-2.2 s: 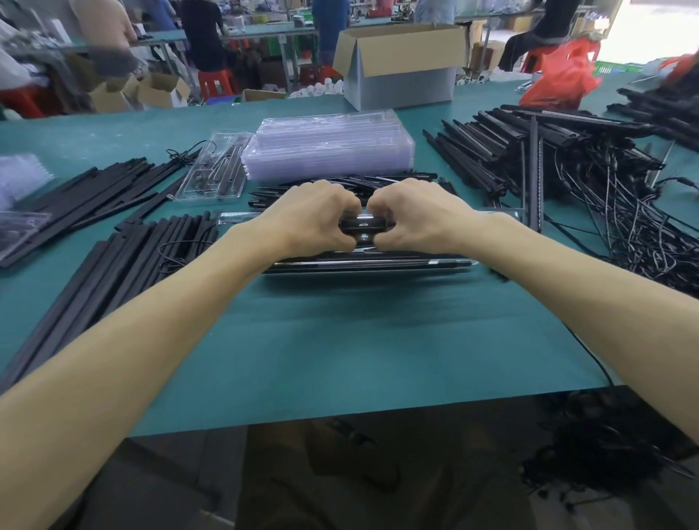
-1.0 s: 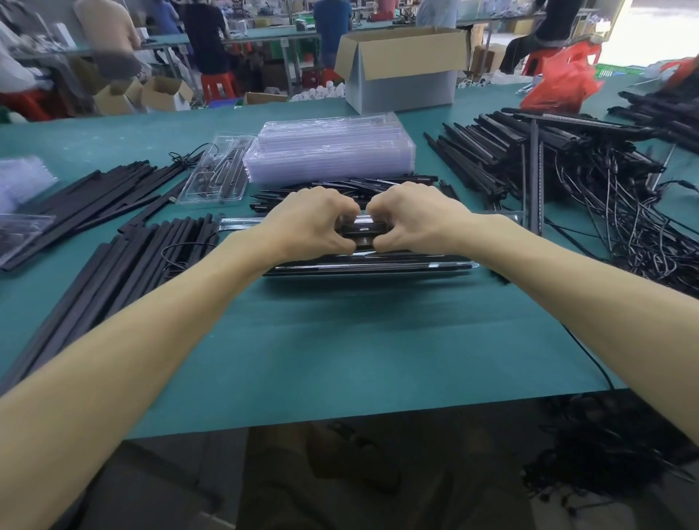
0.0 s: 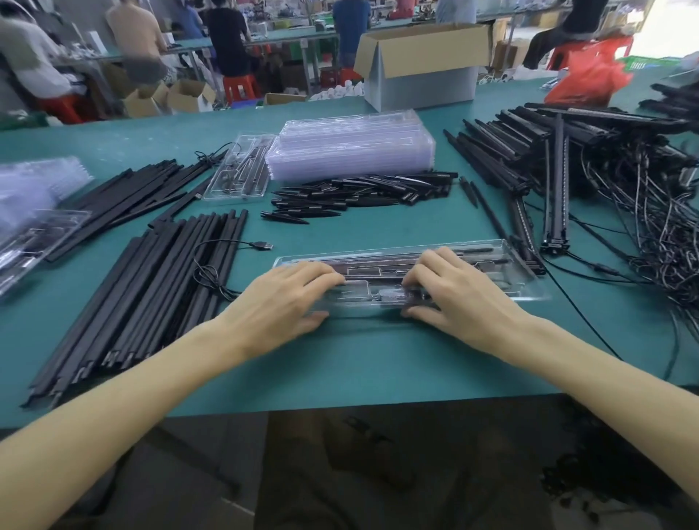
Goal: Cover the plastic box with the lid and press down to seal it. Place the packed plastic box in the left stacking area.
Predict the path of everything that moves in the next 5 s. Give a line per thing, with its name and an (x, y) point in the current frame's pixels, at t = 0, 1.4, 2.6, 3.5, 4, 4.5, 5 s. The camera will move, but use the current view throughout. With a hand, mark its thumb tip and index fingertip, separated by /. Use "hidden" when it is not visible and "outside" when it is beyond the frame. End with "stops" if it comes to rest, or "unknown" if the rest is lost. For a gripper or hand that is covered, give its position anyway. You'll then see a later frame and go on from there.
packed clear plastic box: (404, 278) (410, 276) (358, 297) (440, 342) (450, 328) (264, 74) (195, 23)
left hand: (324, 314)/(339, 279) (311, 313)/(314, 277) (320, 238)/(326, 249) (280, 206)/(294, 208) (282, 208)/(293, 208) (283, 242)/(295, 235) (289, 240)/(300, 235)
right hand: (405, 312)/(415, 287) (406, 314)/(409, 288) (411, 280)/(424, 251) (531, 406)/(502, 381) (534, 408)/(501, 389) (301, 106)/(289, 111) (205, 67)/(207, 86)

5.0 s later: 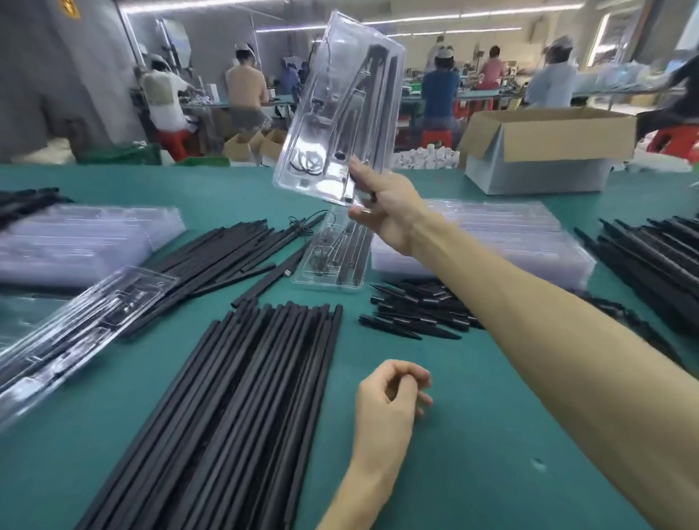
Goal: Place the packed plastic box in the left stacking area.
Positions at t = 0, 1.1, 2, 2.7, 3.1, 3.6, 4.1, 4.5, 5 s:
packed clear plastic box: (343, 115) (340, 239) stops
open clear clamshell box: hidden hidden hidden hidden hidden hidden hidden (470, 157) (462, 226)
empty clear clamshell box: hidden hidden hidden hidden hidden hidden hidden (470, 155) (462, 224)
left hand: (406, 383)/(426, 383) (389, 374)/(408, 371) (393, 375)/(411, 376) (395, 374)/(415, 377) (395, 374)/(413, 376) (399, 378)/(416, 379) stops
right hand: (347, 165)/(342, 182) (375, 266)/(380, 267) (471, 255)/(474, 254) (493, 245)/(484, 243) (512, 236)/(492, 223) (505, 238)/(501, 238) (495, 229)/(490, 225) (502, 180)/(486, 182) (516, 216)/(510, 225)

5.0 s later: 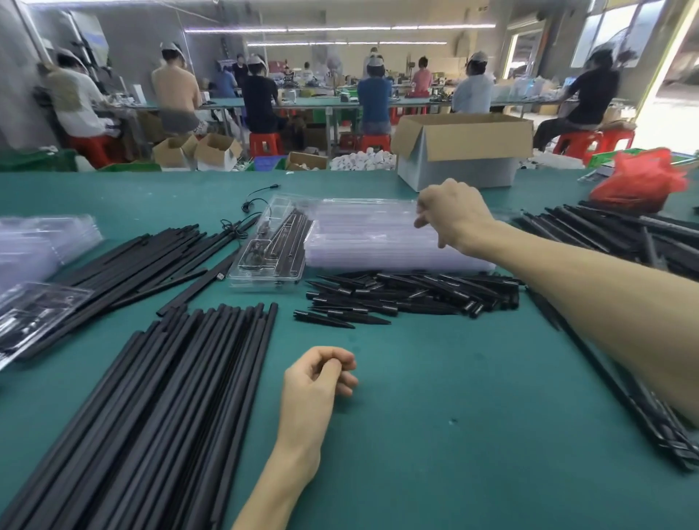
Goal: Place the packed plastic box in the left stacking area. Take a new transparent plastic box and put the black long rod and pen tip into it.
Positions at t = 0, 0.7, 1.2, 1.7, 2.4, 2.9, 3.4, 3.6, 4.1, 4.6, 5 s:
open clear clamshell box: (388, 216) (382, 222) (384, 224) (386, 226) (384, 227) (414, 276) (427, 286) (429, 286) (427, 287) (428, 285) (432, 291)
empty clear clamshell box: (388, 214) (382, 220) (384, 221) (385, 224) (384, 225) (414, 274) (427, 283) (429, 284) (427, 284) (428, 283) (432, 289)
left hand: (332, 367)/(350, 362) (335, 368)/(354, 364) (335, 367)/(354, 363) (335, 367)/(354, 363) (335, 366)/(353, 362) (318, 346)/(295, 320) (322, 358)/(307, 325) (328, 359)/(311, 327) (310, 359)/(311, 335) (309, 349)/(315, 338) (340, 350)/(319, 330)
right hand: (433, 205)/(429, 213) (398, 257)/(401, 252) (408, 250)/(407, 249) (412, 252)/(411, 250) (412, 246)/(411, 250) (469, 334)/(456, 330) (462, 353)/(459, 347) (462, 352)/(461, 347) (451, 367)/(458, 355) (451, 355)/(464, 353) (457, 357)/(467, 356)

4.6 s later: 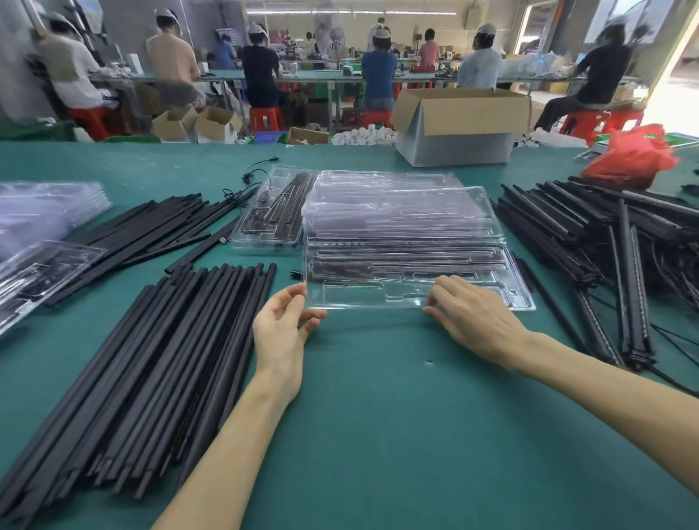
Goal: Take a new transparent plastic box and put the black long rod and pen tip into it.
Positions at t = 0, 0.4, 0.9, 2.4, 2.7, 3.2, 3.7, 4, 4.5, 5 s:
open clear clamshell box: (408, 245) (412, 250) (416, 250) (405, 254) (389, 273) (401, 365) (399, 362) (401, 363) (420, 360) (409, 349)
empty clear clamshell box: (408, 243) (412, 248) (416, 246) (407, 156) (397, 217) (401, 316) (437, 214) (430, 243) (401, 179) (375, 188)
left hand: (300, 299)/(306, 290) (327, 299)/(310, 283) (319, 300)/(311, 272) (297, 315)/(308, 278) (291, 339)/(296, 281) (443, 346)/(439, 315) (441, 353)/(440, 316) (442, 352)/(441, 313) (447, 356)/(448, 319) (444, 353)/(445, 313)
right hand: (427, 308)/(439, 306) (433, 309)/(442, 309) (412, 314)/(438, 307) (470, 167)/(463, 169) (461, 222)/(433, 221) (480, 322)/(462, 323) (533, 206)/(491, 207) (504, 253)/(476, 249) (449, 185)/(427, 181) (373, 206)/(399, 210)

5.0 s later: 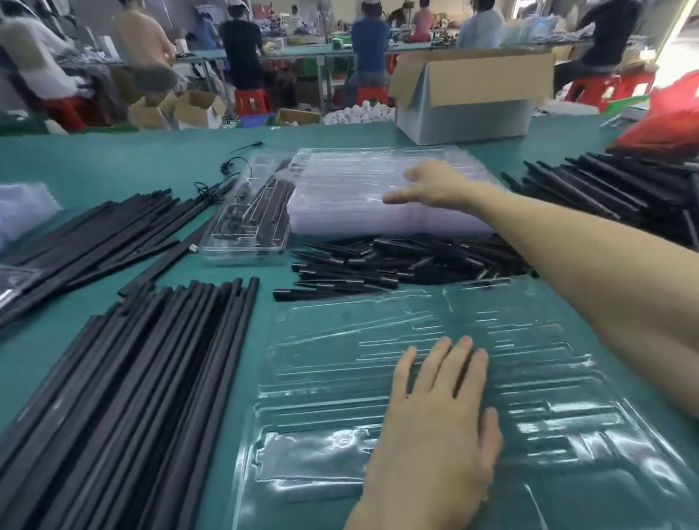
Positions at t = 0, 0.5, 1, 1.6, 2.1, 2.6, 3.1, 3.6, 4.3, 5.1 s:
open clear clamshell box: (442, 399) (447, 423) (457, 427) stops
empty clear clamshell box: (382, 175) (396, 181) stops
long black rod: hidden hidden hidden hidden (218, 417) (290, 338) (421, 388) (426, 398) (436, 424) (441, 411)
left hand: (496, 408)/(489, 346) (486, 401)/(483, 356) (408, 361)/(413, 340) (223, 368)/(228, 353) (235, 361)/(234, 370) (268, 282)/(265, 317) (396, 378)/(404, 389) (407, 374)/(408, 387) (429, 414)/(431, 401) (407, 391)/(421, 394)
right hand: (380, 198)/(412, 201) (431, 328)/(425, 309) (512, 409)/(506, 348) (509, 403)/(504, 343) (511, 404)/(506, 344) (512, 405)/(507, 347) (515, 408)/(513, 390) (544, 403)/(544, 378) (535, 411)/(510, 381) (524, 426)/(501, 397)

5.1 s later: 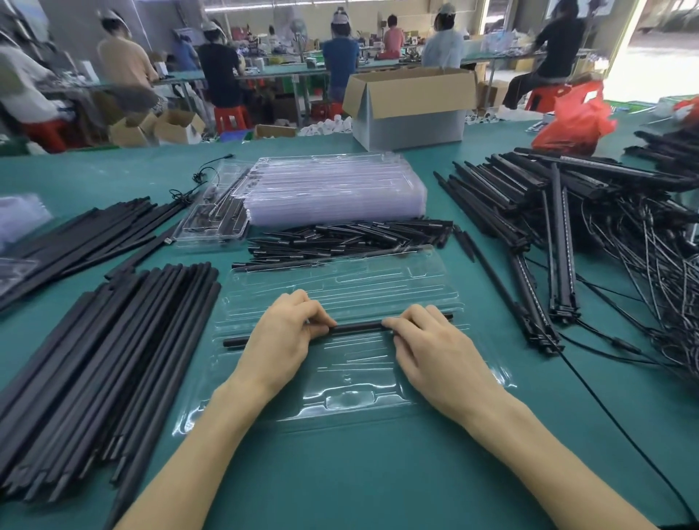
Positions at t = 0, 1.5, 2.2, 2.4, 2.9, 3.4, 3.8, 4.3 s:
long black rod: (339, 329) (337, 333) (336, 333) (336, 332) (371, 324) stops
black pointed pen tip: hidden (377, 323) (387, 357) (388, 357) (387, 359) (407, 358) (435, 352) (436, 353)
left hand: (321, 323)/(331, 324) (328, 325)/(337, 325) (332, 327)/(338, 326) (341, 331)/(345, 327) (364, 365)/(375, 357) (382, 363)/(385, 357) (410, 357)/(413, 352) (407, 356)/(413, 349)
right hand: (398, 336)/(387, 321) (394, 333)/(388, 324) (407, 355)/(398, 348) (410, 353)/(400, 349) (408, 352)/(402, 351) (472, 294)/(465, 280) (540, 281)/(579, 264) (563, 286)/(573, 285)

